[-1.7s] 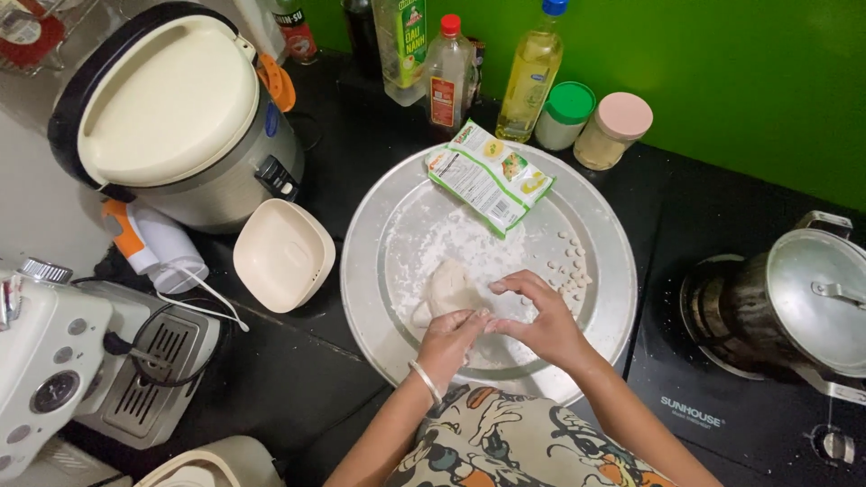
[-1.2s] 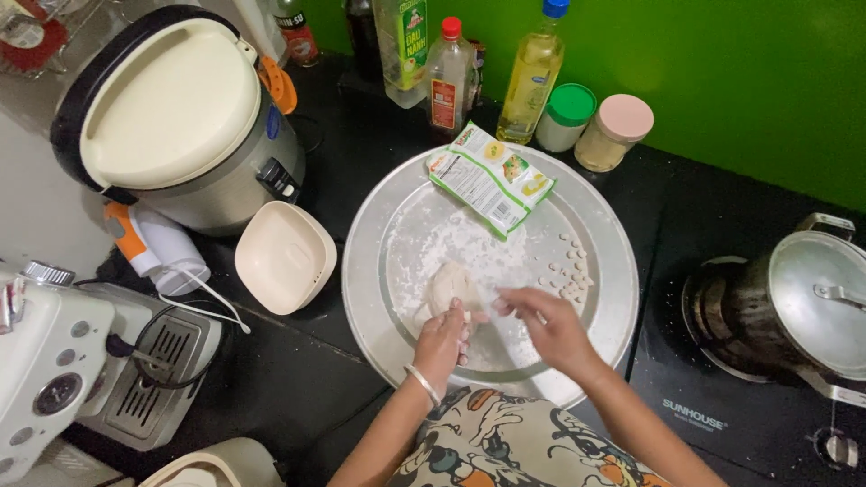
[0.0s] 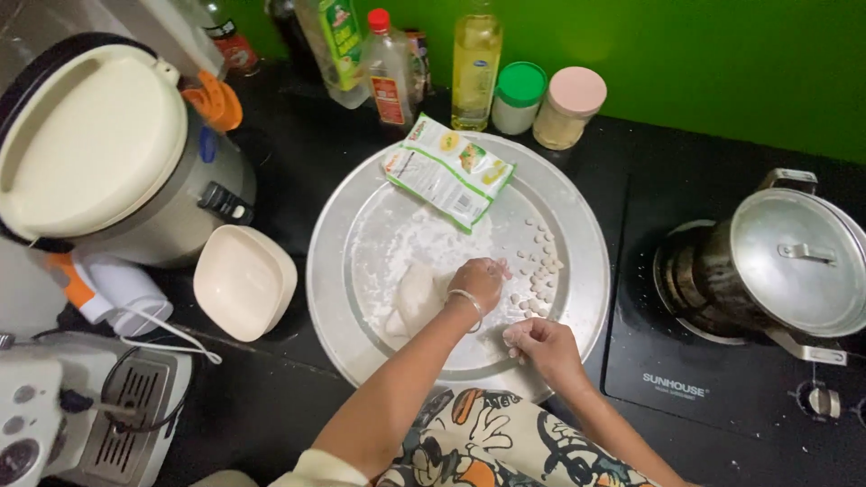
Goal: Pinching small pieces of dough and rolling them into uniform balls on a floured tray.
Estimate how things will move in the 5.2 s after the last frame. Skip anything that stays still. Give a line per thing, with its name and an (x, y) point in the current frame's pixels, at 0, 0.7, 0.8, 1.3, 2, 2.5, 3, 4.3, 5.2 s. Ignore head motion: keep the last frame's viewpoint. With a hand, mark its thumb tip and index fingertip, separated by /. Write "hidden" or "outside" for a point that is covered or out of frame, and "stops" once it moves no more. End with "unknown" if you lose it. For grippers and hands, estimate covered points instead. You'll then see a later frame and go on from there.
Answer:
small hand-sized strip of white dough: hidden hidden hidden hidden hidden hidden hidden (506, 292) (452, 256)
tiny white dough ball: (510, 338) (554, 285) (551, 278) (539, 275) (535, 280) (536, 277) hidden hidden hidden
left hand: (503, 263)/(504, 276) (532, 274)/(529, 294) (532, 277)/(532, 292) (505, 280)/(502, 271) (477, 309)/(479, 311) (487, 311)/(495, 316) (516, 294)/(512, 286) (485, 287)/(469, 248) (418, 295)/(406, 275)
right hand: (506, 334)/(509, 335) (556, 284)/(554, 293) (554, 283)/(557, 275) (537, 281)/(541, 273) (535, 293)/(538, 278) (544, 279)/(542, 266) (554, 269)/(542, 252) (508, 314)/(511, 282) (457, 252)/(455, 255)

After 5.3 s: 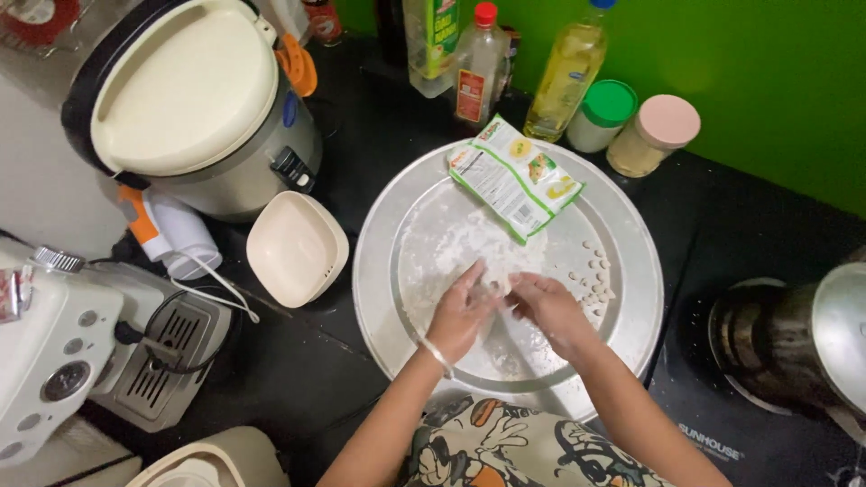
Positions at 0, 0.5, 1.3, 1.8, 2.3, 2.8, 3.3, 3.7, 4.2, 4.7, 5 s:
small hand-sized strip of white dough: (498, 285) (500, 318) (503, 352) (498, 324) hidden hidden hidden hidden hidden hidden (507, 335)
tiny white dough ball: hidden hidden hidden hidden (566, 313) (547, 321) (571, 299) (589, 264) (604, 260) hidden hidden
left hand: (502, 300)/(482, 262) (502, 296)/(499, 304) (513, 341)/(505, 302) (496, 324)/(506, 327) (483, 322)/(494, 321) (488, 324)/(498, 320) (484, 327)/(495, 319) (478, 322)/(489, 315) (484, 327)/(494, 318) (497, 325)/(496, 320) (511, 334)/(500, 319)
right hand: (513, 284)/(499, 287) (543, 302)/(537, 293) (510, 361)/(506, 339) (526, 326)/(523, 319) (566, 315)/(569, 323) (553, 317)/(555, 312) (569, 299)/(572, 303) (574, 269)/(589, 267) (604, 262)/(610, 259) (590, 277)/(592, 260) (505, 347)/(502, 331)

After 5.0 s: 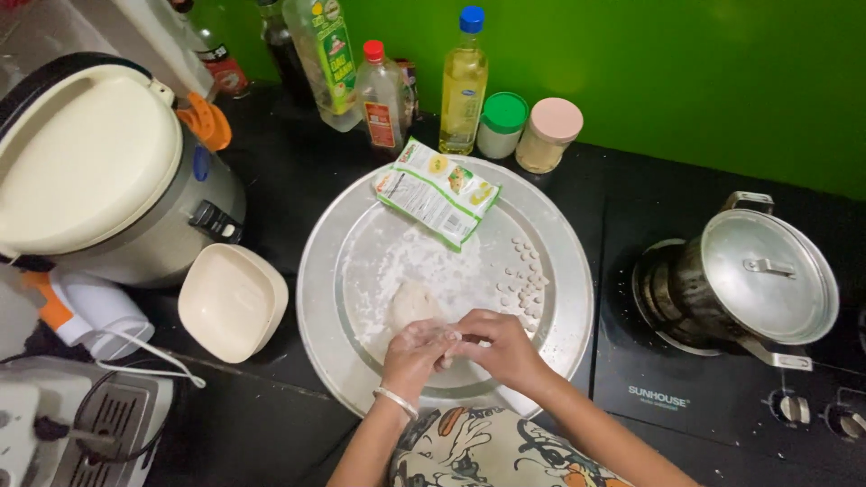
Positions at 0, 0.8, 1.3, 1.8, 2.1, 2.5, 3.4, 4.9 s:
tiny white dough ball: hidden hidden (459, 329) (488, 294) (474, 302) (472, 299) (467, 292) (441, 296)
left hand: (455, 336)/(445, 325) (447, 328)/(450, 323) (445, 331)/(444, 325) (426, 335)/(428, 326) (428, 342)/(432, 326) (419, 339)/(429, 329) (426, 341)/(437, 334) (434, 318)/(443, 331)
right hand: (448, 348)/(443, 334) (455, 355)/(450, 319) (454, 332)/(457, 328) (482, 298)/(504, 258) (473, 312)/(472, 295) (481, 266)/(469, 271) (477, 287)/(469, 281) (448, 310)/(449, 278)

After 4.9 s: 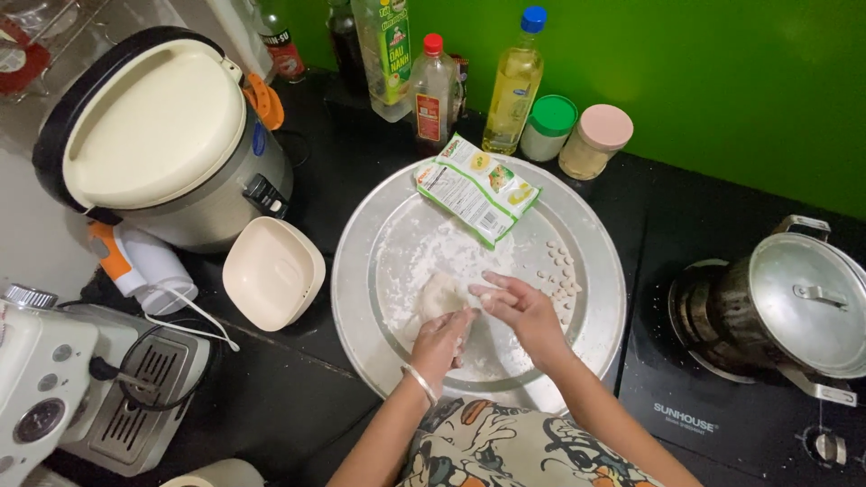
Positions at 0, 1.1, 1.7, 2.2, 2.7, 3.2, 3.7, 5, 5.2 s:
tiny white dough ball: (476, 289) hidden (545, 278) (538, 271) (534, 241) (570, 271) (605, 300) (593, 301) hidden
left hand: (468, 310)/(475, 324) (459, 309)/(482, 327) (456, 318)/(470, 326) (455, 322)/(468, 328) (463, 313)/(472, 317) (516, 292)/(515, 312) (538, 280)/(526, 295) (554, 229)/(557, 262) (531, 255)/(560, 281)
right hand: (482, 304)/(486, 273) (518, 297)/(506, 298) (557, 284)/(557, 263) (547, 269)/(550, 260) (537, 249)/(537, 228) (548, 284)/(550, 255) (625, 297)/(613, 295) (589, 308)/(594, 295) (534, 323)/(544, 297)

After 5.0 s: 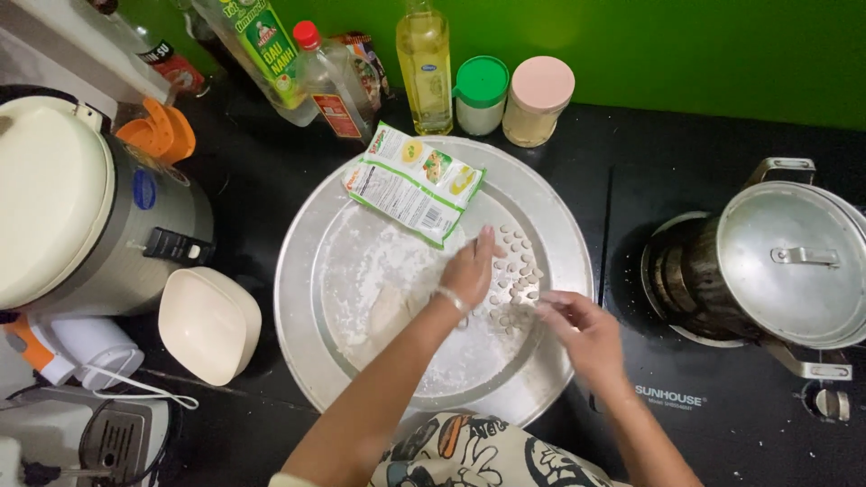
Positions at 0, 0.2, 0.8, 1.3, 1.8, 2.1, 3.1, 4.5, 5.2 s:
small hand-sized strip of white dough: hidden hidden (435, 336) (425, 361) (376, 357) (400, 365) (418, 373) (431, 338) (421, 347)
left hand: (488, 227)/(505, 257) (460, 269)/(507, 282) (427, 335)/(438, 334) (424, 357)/(433, 360) (365, 342)/(388, 360) (387, 351)/(405, 371) (407, 326)/(423, 359) (429, 338)/(435, 331) (407, 330)/(428, 344)
right hand: (539, 312)/(544, 294) (477, 343)/(484, 312) (460, 352)/(458, 311) (439, 373)/(439, 371) (471, 296)/(470, 284) (452, 269)/(454, 252) (432, 304)/(429, 313) (437, 341)/(437, 319) (437, 341)/(432, 341)

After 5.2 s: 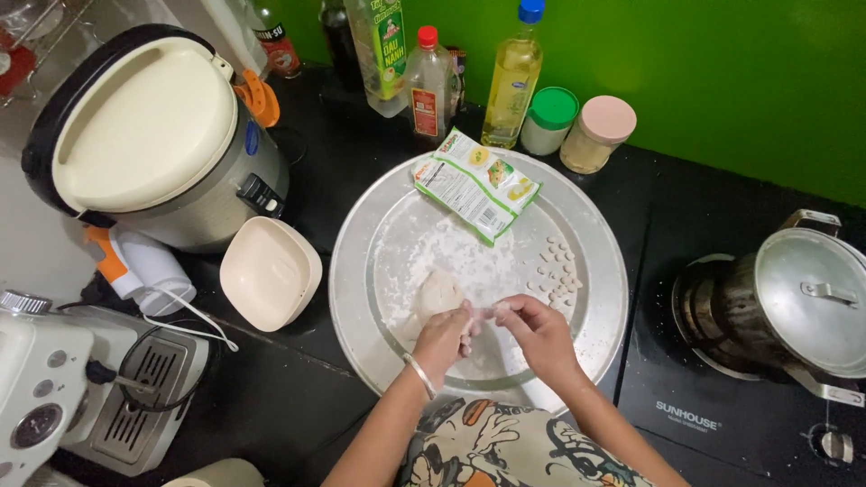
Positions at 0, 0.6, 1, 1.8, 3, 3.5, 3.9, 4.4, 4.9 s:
small hand-sized strip of white dough: (476, 321) (465, 315) (468, 320) (455, 329) (466, 321) (459, 320) (457, 316) (467, 318) (444, 316)
tiny white dough ball: (501, 310) (509, 311) (521, 292) (541, 239) (549, 242) hidden hidden hidden hidden
left hand: (468, 302)/(482, 320) (463, 326)/(470, 302) (461, 320)/(467, 321) (443, 302)/(471, 322) (460, 325)/(461, 312) (458, 317)/(459, 315) (450, 320)/(450, 307) (473, 318)/(473, 318) (450, 317)/(451, 316)
right hand: (499, 312)/(495, 312) (510, 310)/(504, 310) (514, 301)/(516, 297) (537, 235)/(536, 238) (546, 251)/(552, 236) (479, 286)/(488, 262) (472, 312)/(467, 297) (475, 325)/(472, 320) (527, 304)/(526, 300)

